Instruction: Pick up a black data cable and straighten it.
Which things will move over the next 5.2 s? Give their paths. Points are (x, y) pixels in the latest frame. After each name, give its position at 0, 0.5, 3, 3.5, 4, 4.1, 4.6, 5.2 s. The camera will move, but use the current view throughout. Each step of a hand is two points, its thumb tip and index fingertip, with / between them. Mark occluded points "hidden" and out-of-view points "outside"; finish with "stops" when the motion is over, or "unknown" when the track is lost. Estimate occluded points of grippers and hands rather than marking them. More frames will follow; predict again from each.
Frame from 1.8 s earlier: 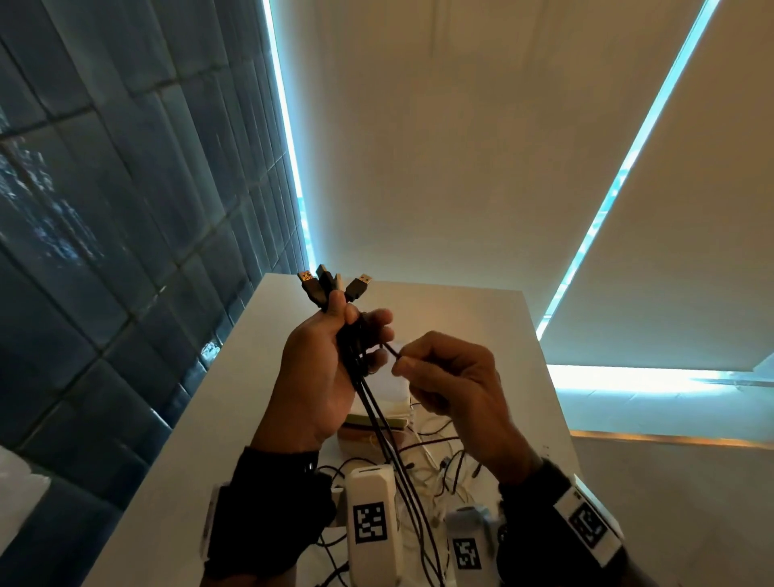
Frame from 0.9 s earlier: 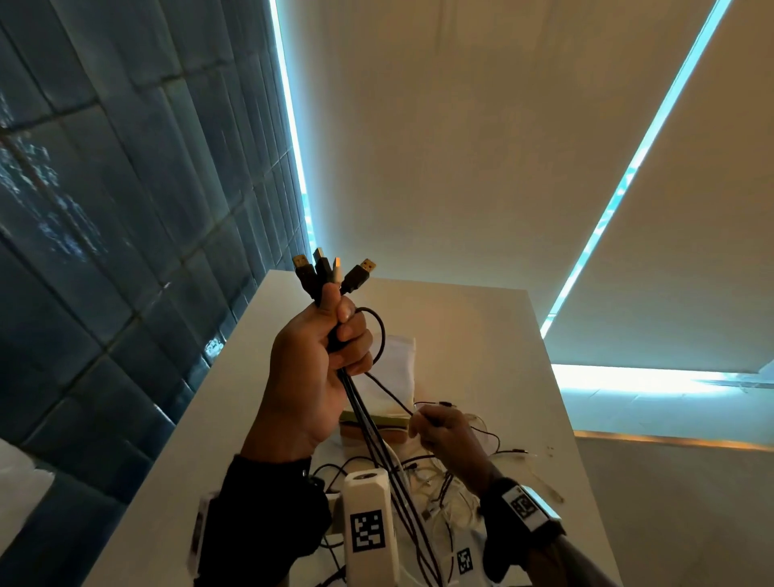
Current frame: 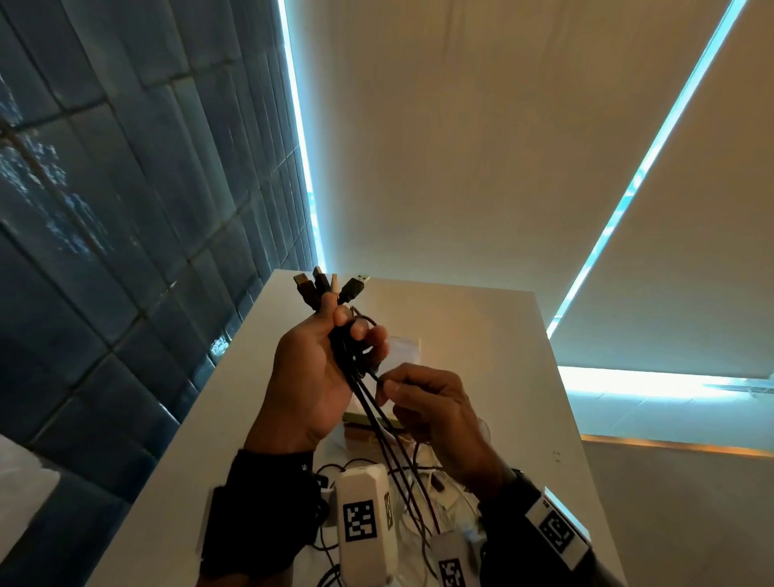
bundle of data cables: (348, 369) (345, 376) (461, 383) (354, 369) (396, 386) (394, 386) (381, 379) (383, 365)
black data cable: (376, 379) (385, 399) (469, 397) hidden hidden hidden hidden hidden
black data cable: (503, 478) (503, 478) (503, 478) (503, 478) (503, 478) (503, 478) (474, 437) (448, 363)
left hand: (325, 295)/(344, 322) (328, 291)/(343, 326) (443, 280)/(460, 321) (318, 271)/(330, 298) (367, 279)/(382, 311) (364, 280)/(380, 312) (364, 283)/(381, 311) (412, 316)/(414, 333)
right hand: (390, 385)/(381, 402) (403, 416)/(402, 445) (466, 412)/(449, 429) outside (575, 494)/(567, 498) (532, 473)/(522, 459) (490, 432)/(496, 432) (417, 335)/(422, 332)

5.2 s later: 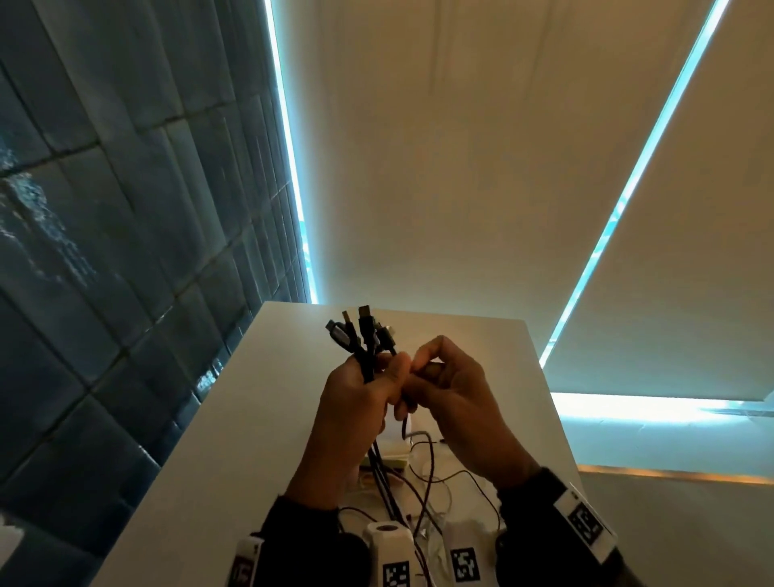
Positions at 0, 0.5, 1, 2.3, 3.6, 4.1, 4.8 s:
bundle of data cables: (370, 405) (371, 415) (335, 409) (313, 423) (314, 412) (299, 415) (320, 415)
black data cable: (417, 433) (399, 449) (382, 418) (369, 432) (366, 420) (363, 428) (365, 379)
left hand: (399, 354)/(402, 371) (372, 333)/(389, 365) (327, 323)/(345, 342) (314, 339)/(299, 369) (300, 330)/(300, 358) (292, 332)/(288, 361) (324, 350)/(324, 370)
right hand: (405, 374)/(410, 370) (392, 395)/(387, 408) (412, 437)/(412, 460) (401, 451)/(399, 472) (396, 440)/(400, 460) (401, 457)/(403, 475) (378, 377)/(363, 394)

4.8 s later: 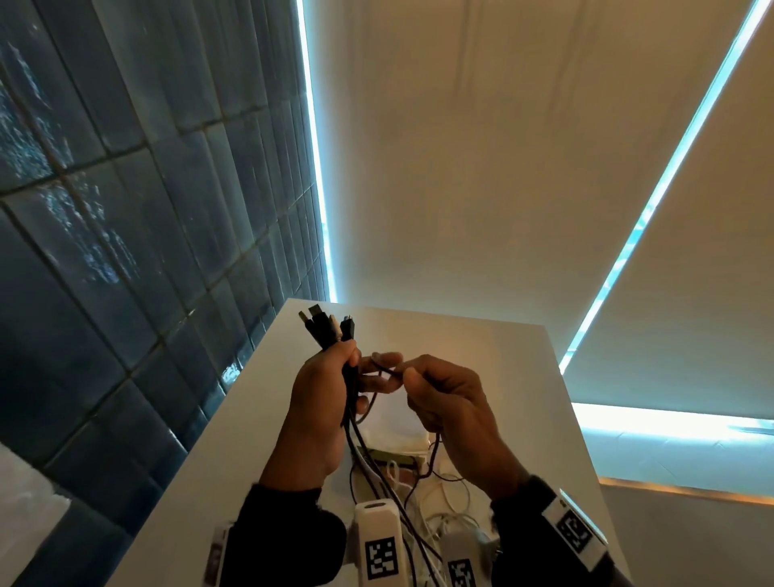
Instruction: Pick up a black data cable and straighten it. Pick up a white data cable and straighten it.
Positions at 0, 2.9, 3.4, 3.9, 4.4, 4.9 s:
bundle of data cables: (350, 405) hidden hidden hidden (369, 451) (382, 441)
white data cable: (445, 511) (445, 511) (445, 511) (433, 461) (425, 430) (406, 389)

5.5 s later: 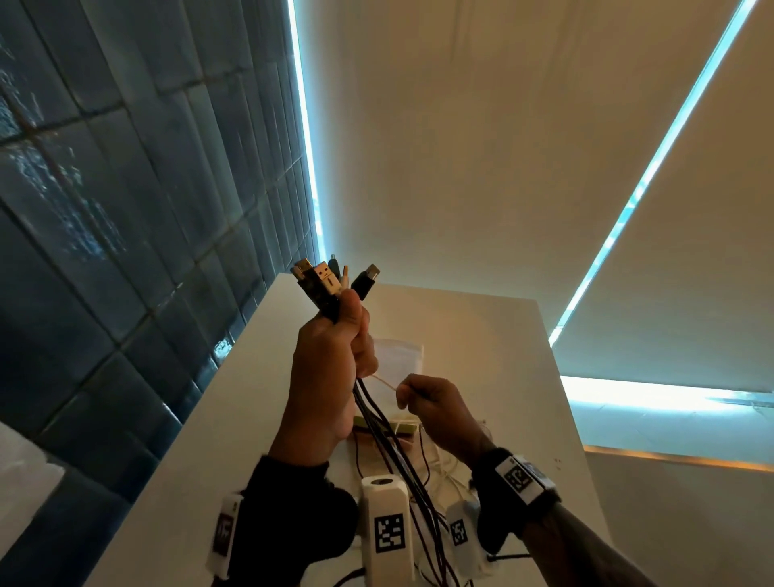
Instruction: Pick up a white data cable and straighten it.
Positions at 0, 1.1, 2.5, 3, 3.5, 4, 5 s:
bundle of data cables: (359, 387) (340, 387) (336, 371) (335, 388) (324, 392) (334, 371) (332, 383)
white data cable: (386, 382) (375, 394) (360, 374) (380, 393) (401, 379) (351, 368) (391, 364)
left hand: (353, 291)/(362, 333) (332, 284)/(344, 325) (314, 288)/(335, 317) (332, 292)/(341, 337) (327, 295)/(335, 337) (317, 293)/(336, 328) (324, 295)/(338, 333)
right hand: (406, 392)/(401, 407) (391, 408)/(389, 427) (385, 387)/(381, 401) (400, 404)/(395, 417) (434, 385)/(426, 392) (376, 391)/(374, 401) (426, 371)/(420, 379)

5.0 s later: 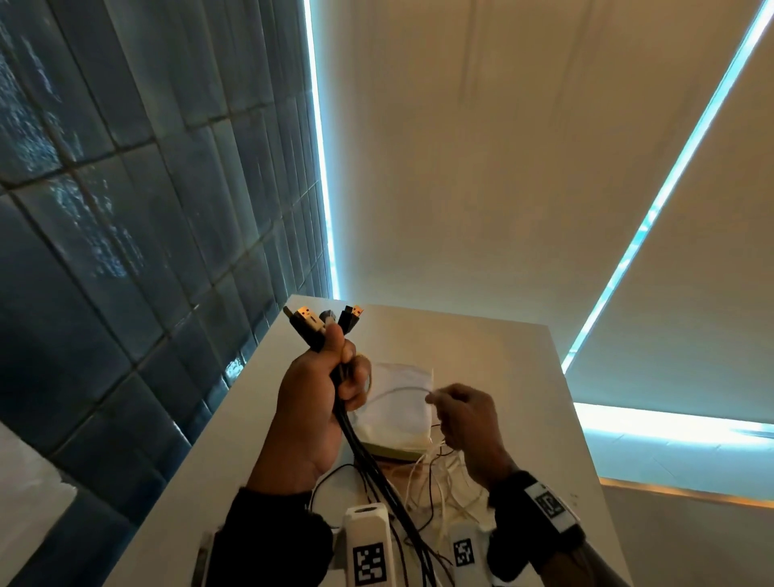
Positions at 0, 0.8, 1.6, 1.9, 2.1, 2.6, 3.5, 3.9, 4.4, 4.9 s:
bundle of data cables: (340, 409) (354, 409) (340, 408) (352, 418) (363, 416) (352, 404) (344, 410) (356, 416) (350, 407) (334, 409)
white data cable: (399, 390) (380, 395) (370, 386) (391, 373) (387, 335) (377, 375) (367, 376) (370, 367) (380, 368) (372, 366)
left hand: (334, 322)/(347, 359) (347, 325)/(361, 363) (327, 306)/(345, 350) (344, 312)/(355, 354) (350, 318)/(372, 350) (330, 310)/(352, 347) (335, 317)/(350, 357) (343, 337)/(370, 359) (335, 320)/(352, 359) (321, 316)/(336, 360)
right hand: (434, 397)/(429, 405) (403, 427)/(396, 443) (430, 449)/(424, 468) (443, 379)/(437, 393) (424, 354)/(413, 371) (402, 428)/(399, 444) (429, 436)/(424, 453) (398, 377)/(393, 396) (403, 433)/(403, 449) (413, 438)/(410, 454)

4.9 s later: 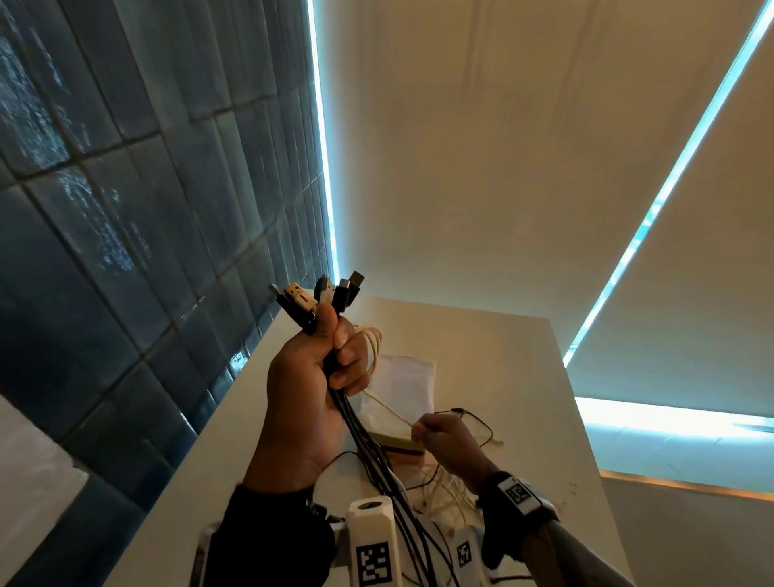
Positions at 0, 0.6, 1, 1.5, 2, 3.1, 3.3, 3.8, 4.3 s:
bundle of data cables: (339, 397) (336, 393) (341, 375) (338, 391) (334, 395) (343, 393) (337, 398) (332, 399) (335, 389)
white data cable: (375, 357) (367, 327) (369, 344) (370, 350) (367, 358) (376, 347) (372, 349) (363, 355) (364, 345)
left hand: (326, 307)/(341, 349) (328, 310)/(344, 345) (323, 301)/(338, 334) (323, 300)/(339, 343) (329, 306)/(342, 345) (327, 302)/(344, 346) (320, 302)/(336, 345) (324, 307)/(335, 346) (307, 303)/(324, 337)
right hand: (415, 428)/(412, 443) (408, 341)/(398, 347) (384, 397)/(379, 415) (405, 425)/(399, 439) (429, 394)/(427, 403) (407, 435)/(405, 455) (410, 444)/(409, 466) (421, 371)/(412, 376) (376, 407)/(369, 420)

